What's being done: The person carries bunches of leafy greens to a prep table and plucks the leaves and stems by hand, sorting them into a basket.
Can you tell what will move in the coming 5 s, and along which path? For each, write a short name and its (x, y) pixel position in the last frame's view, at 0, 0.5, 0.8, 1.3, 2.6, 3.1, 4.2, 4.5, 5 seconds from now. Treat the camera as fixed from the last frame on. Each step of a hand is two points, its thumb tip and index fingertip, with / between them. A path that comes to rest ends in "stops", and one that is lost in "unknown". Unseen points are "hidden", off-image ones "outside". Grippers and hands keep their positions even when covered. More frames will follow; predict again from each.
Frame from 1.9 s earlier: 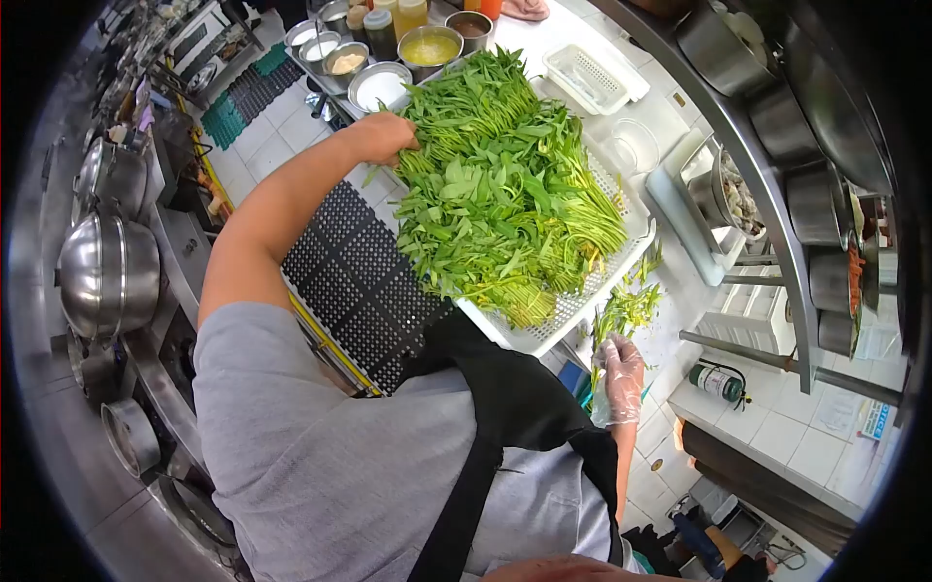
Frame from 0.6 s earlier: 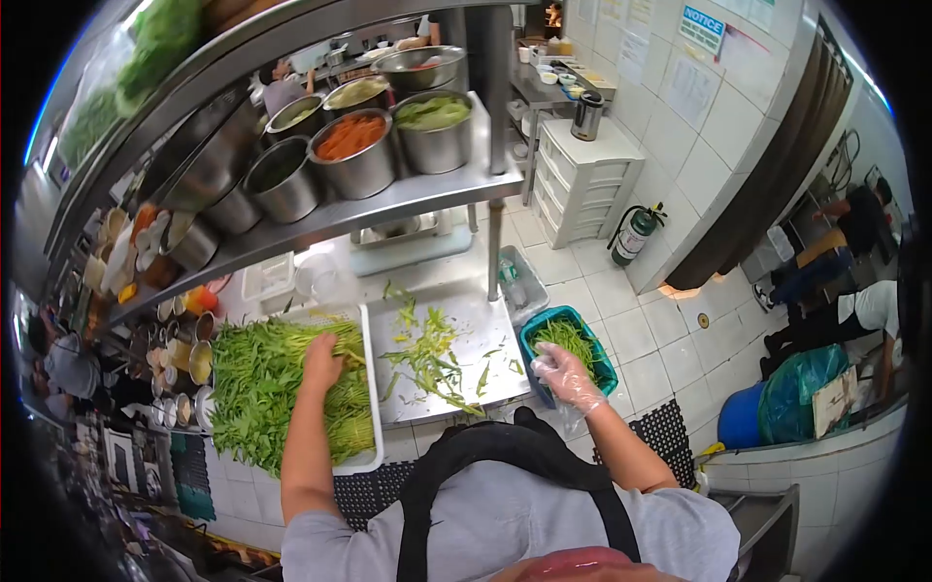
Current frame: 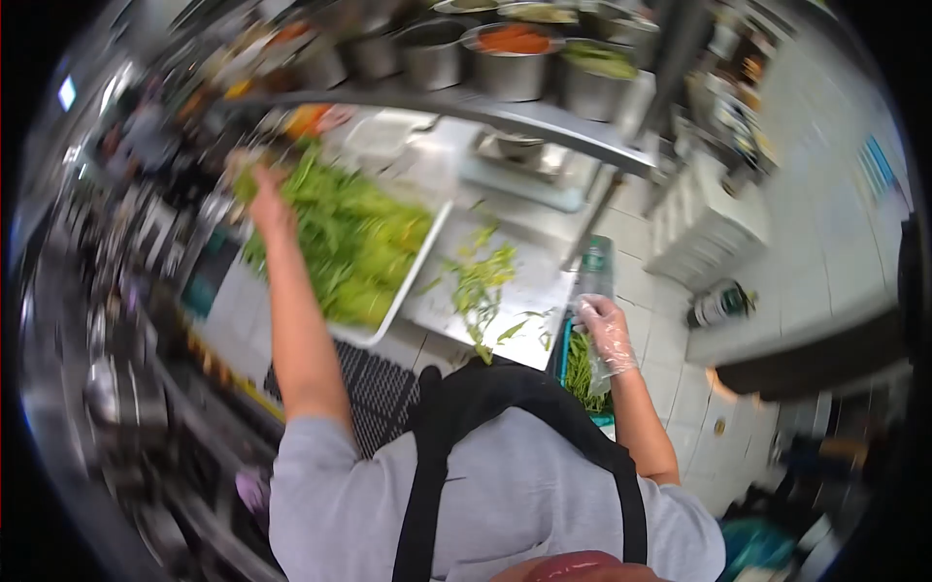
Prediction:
bunch of leafy green stalks: (284, 182) (329, 141) (493, 217) (514, 261) (495, 277) (482, 270) (448, 268) (450, 285) (455, 242)
left hand: (257, 169)/(272, 168) (327, 157)/(325, 154) (499, 274)/(519, 275) (520, 320)/(542, 295) (500, 315)/(504, 318) (480, 303)/(483, 308) (444, 299)/(440, 304) (451, 322)/(454, 329) (456, 272)/(457, 286)
right hand: (580, 307)/(578, 303) (485, 276)/(477, 275) (546, 256)/(520, 268) (529, 309)/(520, 314) (506, 312)/(503, 316) (486, 299)/(485, 308) (511, 311)/(531, 316) (494, 318)/(507, 318) (519, 308)/(524, 304)

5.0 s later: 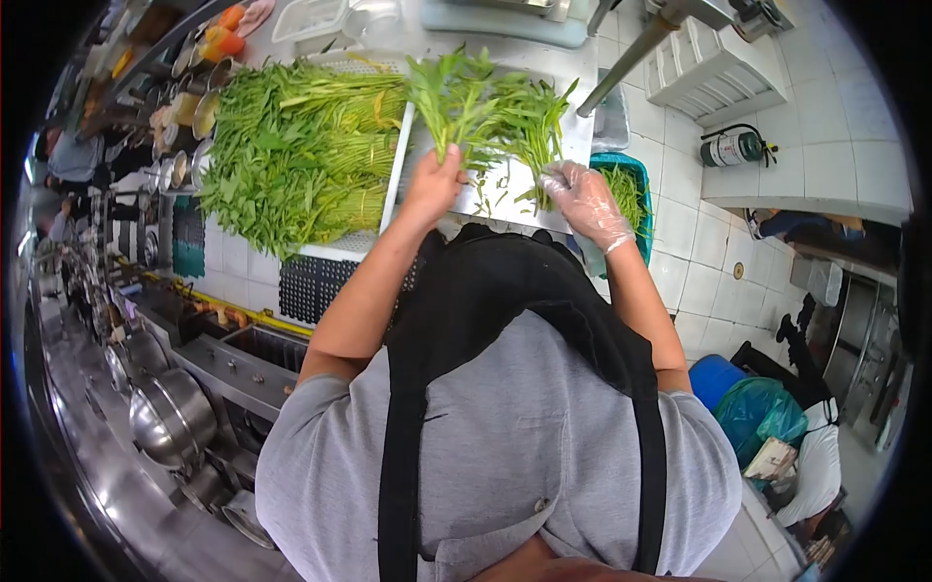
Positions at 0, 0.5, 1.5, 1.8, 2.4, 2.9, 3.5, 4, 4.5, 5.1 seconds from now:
bunch of leafy green stalks: (447, 109) (481, 72) (482, 94) (509, 106) (513, 111) (511, 89) (459, 76) (491, 81) (430, 76) (434, 70)
handful of leafy green sprigs: hidden hidden hidden hidden hidden hidden hidden (571, 80) (617, 142) (648, 116)
left hand: (458, 147)/(462, 163) (481, 128)/(478, 130) (472, 136)/(453, 144) (492, 146)/(476, 150) (499, 154)/(482, 159) (508, 147)/(503, 153) (471, 126)/(471, 137) (490, 134)/(491, 133) (437, 124)/(435, 119) (442, 121)/(443, 121)
right hand: (548, 181)/(552, 172) (556, 146)/(546, 134) (675, 150)/(685, 139) (590, 177)/(578, 155) (604, 161)/(603, 151) (559, 148)/(558, 138) (599, 127)/(589, 129) (533, 143)/(523, 129) (632, 98)/(619, 89) (635, 89)/(626, 77)

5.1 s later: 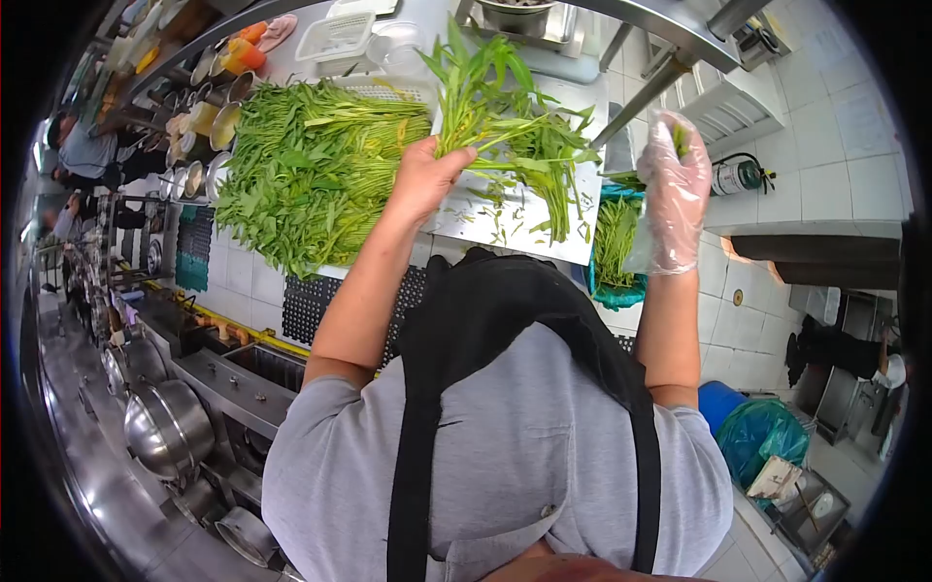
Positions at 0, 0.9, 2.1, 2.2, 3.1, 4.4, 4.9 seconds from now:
bunch of leafy green stalks: (466, 102) (481, 114) (522, 142) (516, 131) (521, 150) (517, 159) (525, 162)
handful of leafy green sprigs: (663, 153) (629, 165) (603, 169) (621, 167) (601, 152) (609, 149) (629, 173)
left hand: (473, 152)/(472, 152) (479, 150)/(481, 150) (504, 165)/(488, 170) (493, 164)/(481, 167) (506, 182)/(513, 167) (503, 177)/(502, 176) (495, 179)/(489, 178)
right hand: (652, 128)/(644, 117) (644, 141)/(632, 142) (602, 138)/(602, 134) (630, 132)/(628, 130) (558, 182)/(549, 167) (567, 176)/(542, 153) (626, 153)/(618, 151)

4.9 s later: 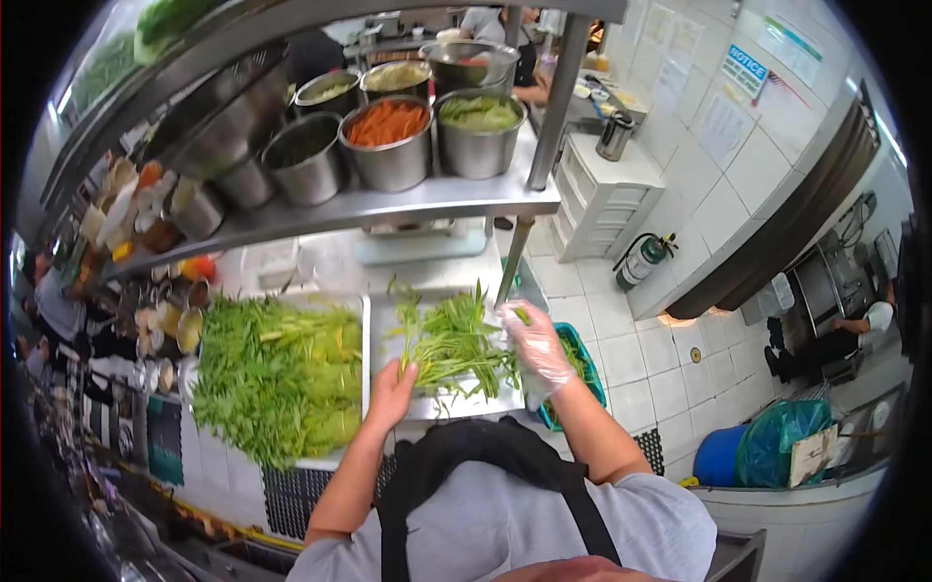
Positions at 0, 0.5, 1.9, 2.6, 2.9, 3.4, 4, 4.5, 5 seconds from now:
bunch of leafy green stalks: (437, 346) (550, 318) hidden hidden hidden hidden hidden hidden hidden
bunch of leafy green stalks: (475, 346) (475, 346) (420, 328) (430, 337) (434, 328) (417, 317) (424, 324) (415, 325) (417, 331)
handful of leafy green sprigs: (513, 327) (637, 335) (489, 385) (484, 316) (497, 318) (477, 310) (469, 318) (467, 310) (477, 331)
left hand: (417, 366)/(414, 367) (545, 348)/(543, 346) (430, 363)/(431, 362) (447, 362)/(432, 362) (426, 361)/(419, 364) (417, 350)/(410, 349) (414, 354)/(407, 357) (408, 358)/(405, 360) (397, 364)/(389, 363)
right hand: (504, 314)/(500, 314) (662, 299)/(651, 292) (466, 357)/(462, 354) (462, 355)/(447, 347) (493, 283)/(491, 280) (464, 349)/(439, 337) (472, 314)/(446, 300) (453, 348)/(434, 342) (462, 292)/(456, 297)

